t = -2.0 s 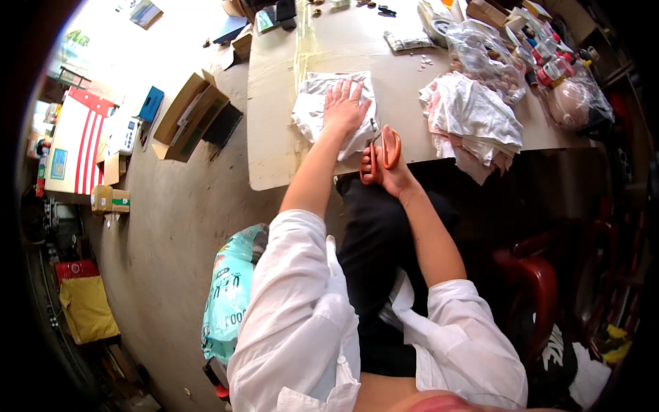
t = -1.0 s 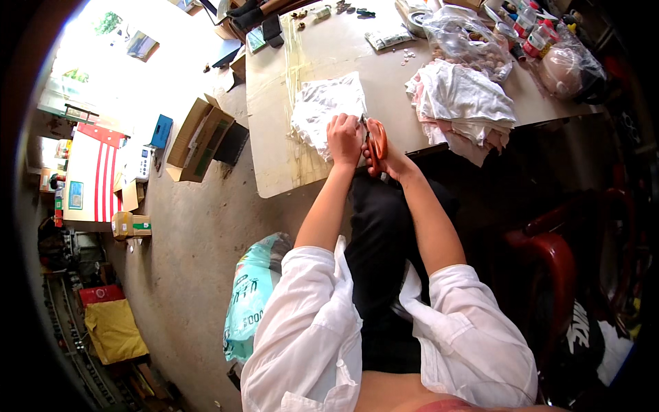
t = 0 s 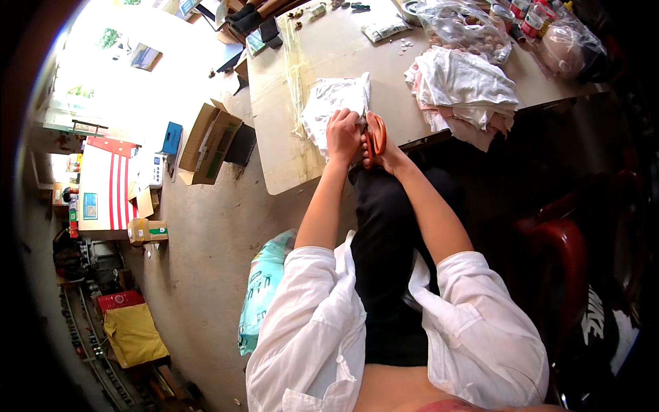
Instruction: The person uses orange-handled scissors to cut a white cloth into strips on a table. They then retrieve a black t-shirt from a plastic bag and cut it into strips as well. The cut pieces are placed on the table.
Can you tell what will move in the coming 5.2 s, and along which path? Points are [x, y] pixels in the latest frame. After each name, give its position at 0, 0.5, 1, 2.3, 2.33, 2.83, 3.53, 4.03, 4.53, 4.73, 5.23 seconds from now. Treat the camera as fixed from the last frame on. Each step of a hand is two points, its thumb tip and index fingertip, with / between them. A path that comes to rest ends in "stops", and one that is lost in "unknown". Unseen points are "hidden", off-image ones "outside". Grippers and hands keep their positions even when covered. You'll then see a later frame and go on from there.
orange-handled scissors: [372, 132] [377, 131] [382, 121] [381, 127] [380, 128] [387, 128] [391, 128] [392, 127] [397, 118] stops
white cloth: [335, 111] [340, 109] [343, 106] [345, 111] [344, 111] [345, 111] [345, 113] [347, 115] [357, 115] [359, 115] [359, 120]
left hand: [357, 123]/[355, 122] [364, 120]/[358, 118] [365, 117]/[362, 115] [368, 105]/[363, 102] [370, 106]/[364, 102] [361, 104]/[361, 102] [376, 111]/[372, 106] [381, 108]/[378, 108] [395, 111]/[389, 118] [393, 110]/[387, 121] [387, 128]/[385, 127]
right hand: [371, 113]/[368, 140] [371, 118]/[373, 141] [382, 104]/[371, 131] [380, 113]/[374, 138] [380, 113]/[374, 138] [393, 108]/[377, 137] [390, 109]/[383, 137] [389, 109]/[384, 135] [397, 103]/[378, 108] [392, 108]/[377, 117] [397, 106]/[386, 116]

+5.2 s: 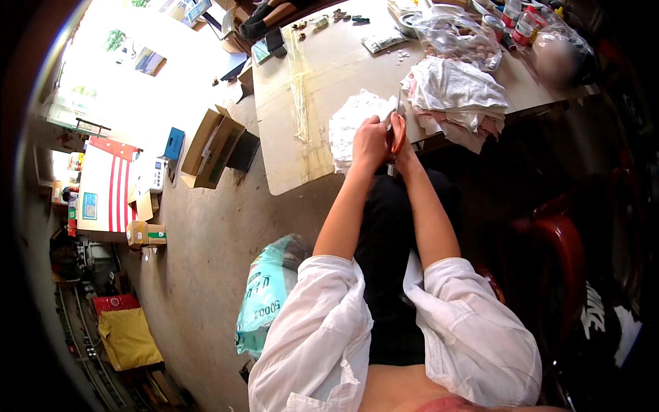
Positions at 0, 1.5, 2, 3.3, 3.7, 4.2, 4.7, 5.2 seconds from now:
orange-handled scissors: [396, 124] [397, 114] [390, 111] [391, 118] stops
white cloth: [358, 126] [352, 140] [352, 136] [397, 36] [452, 87] stops
left hand: [384, 133]/[382, 132] [362, 151]/[359, 148] [351, 141]/[348, 139] [403, 184]/[402, 178] [408, 184]/[407, 180] [412, 186]/[410, 185] [417, 186]/[414, 186] [396, 187]/[395, 185]
right hand: [394, 111]/[383, 121] [386, 113]/[396, 129] [390, 122]/[403, 114] [437, 23]/[431, 24] [480, 92]/[481, 95] [501, 78]/[517, 87] [451, 88]/[459, 78] [547, 371]/[571, 344]

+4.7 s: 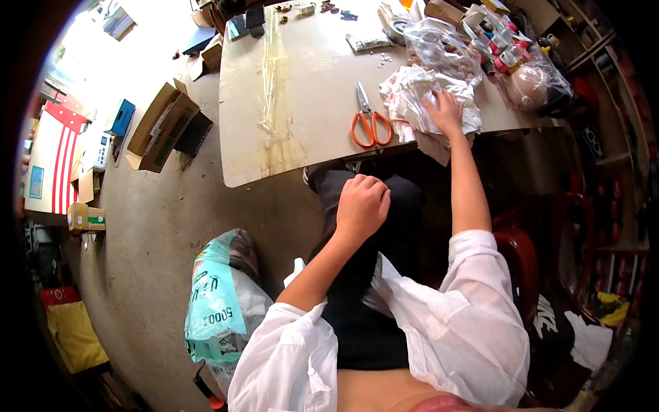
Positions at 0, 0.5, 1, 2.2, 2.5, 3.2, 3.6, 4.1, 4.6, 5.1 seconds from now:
teal printed plastic bag: [223, 302] [223, 302] [223, 302] [226, 305] [226, 310] [225, 312] [228, 294] [230, 285] [227, 306] [226, 315]
left hand: [389, 192]/[386, 192] [369, 191]/[368, 189] [273, 340]/[272, 338] [245, 296]/[238, 287] [252, 295]/[245, 287] [252, 286]/[246, 278] [231, 275]/[226, 268] [234, 267]/[231, 262] [247, 301]/[247, 303] [261, 324]/[260, 324]
right hand: [428, 100]/[437, 92] [555, 354]/[576, 330] outside outside/[260, 408] [255, 316]/[251, 302] [230, 307]/[220, 291] [239, 310]/[236, 304] [237, 314]/[227, 295] [216, 302]/[208, 285] [228, 294]/[221, 275]

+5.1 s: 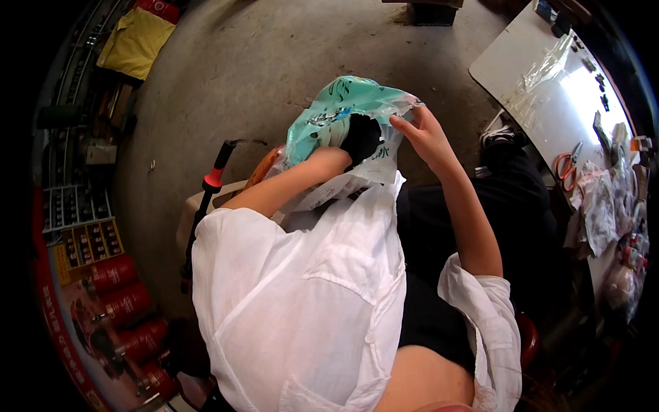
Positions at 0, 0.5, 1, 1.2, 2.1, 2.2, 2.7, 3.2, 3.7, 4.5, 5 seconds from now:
orange-handled scissors: [568, 166] [568, 166] [568, 166] [568, 166] [568, 166] [568, 166] [568, 166] [568, 166] [569, 163] [567, 140] [569, 117]
teal printed plastic bag: [345, 129] [351, 132] [357, 139] [367, 135] [382, 132] [382, 132] [382, 132] [375, 123] [319, 120] [324, 118] [324, 118]
black t-shirt: [360, 137] [367, 135] [268, 97] [241, 85] [436, 14] [463, 35] [533, 58] [520, 76] stops
left hand: [343, 169]/[341, 169] [363, 143]/[352, 141] [184, 75]/[201, 60] [121, 70]/[136, 45] unknown
right hand: [392, 117]/[396, 102] [400, 123]/[402, 109] [387, 121]/[393, 108] [392, 125]/[401, 112] [605, 62]/[600, 57] [606, 69]/[603, 64] [608, 59]/[614, 62] [558, 133]/[560, 133] [555, 154]/[562, 156] [560, 148]/[562, 150] [566, 117]/[562, 115]

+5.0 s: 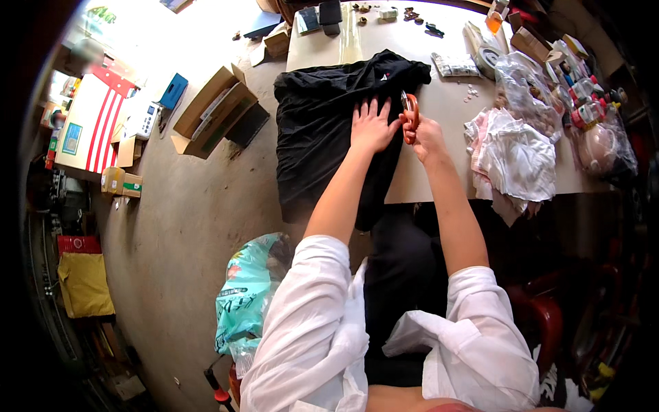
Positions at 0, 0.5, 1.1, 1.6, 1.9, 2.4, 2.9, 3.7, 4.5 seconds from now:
orange-handled scissors: [410, 110] [409, 95] [410, 103] [421, 149] [445, 180] [475, 220] [460, 231] [420, 298] [415, 294]
black t-shirt: [338, 129] [352, 132] [348, 122] [336, 138] [338, 145] [351, 150] [351, 152] [350, 155] [350, 159]
left hand: [398, 121]/[387, 97] [347, 93]/[345, 75] [345, 175]/[343, 147] [363, 210]/[360, 206] [388, 204]/[385, 202] [443, 205]/[440, 218] [410, 204]/[419, 208] [415, 226]/[416, 230] [407, 238]/[401, 241]
right hand: [409, 113]/[404, 115] [404, 97]/[396, 104] [406, 91]/[400, 102] [418, 147]/[413, 150] [423, 188]/[433, 186] [442, 212]/[457, 211] [439, 225]/[452, 226] [433, 294]/[404, 293] [421, 287]/[402, 296]

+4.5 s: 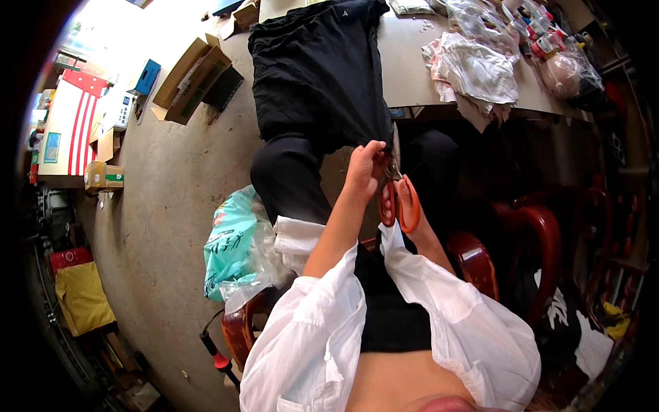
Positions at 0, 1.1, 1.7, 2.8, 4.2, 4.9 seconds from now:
orange-handled scissors: [397, 185] [395, 186] [396, 183] [395, 167] [386, 144] [387, 149]
black t-shirt: [319, 76] [320, 74] [322, 81] [319, 91] [326, 81] [327, 76]
left hand: [381, 141]/[376, 146] [382, 155]/[377, 163] [374, 176]/[377, 181] [349, 204]/[344, 196] [343, 174]/[348, 164] [373, 138]/[371, 135]
right hand: [402, 180]/[386, 198] [400, 175]/[386, 197] [412, 169]/[379, 190] [413, 150]/[384, 175] [399, 129]/[373, 154] [389, 146]/[368, 152]

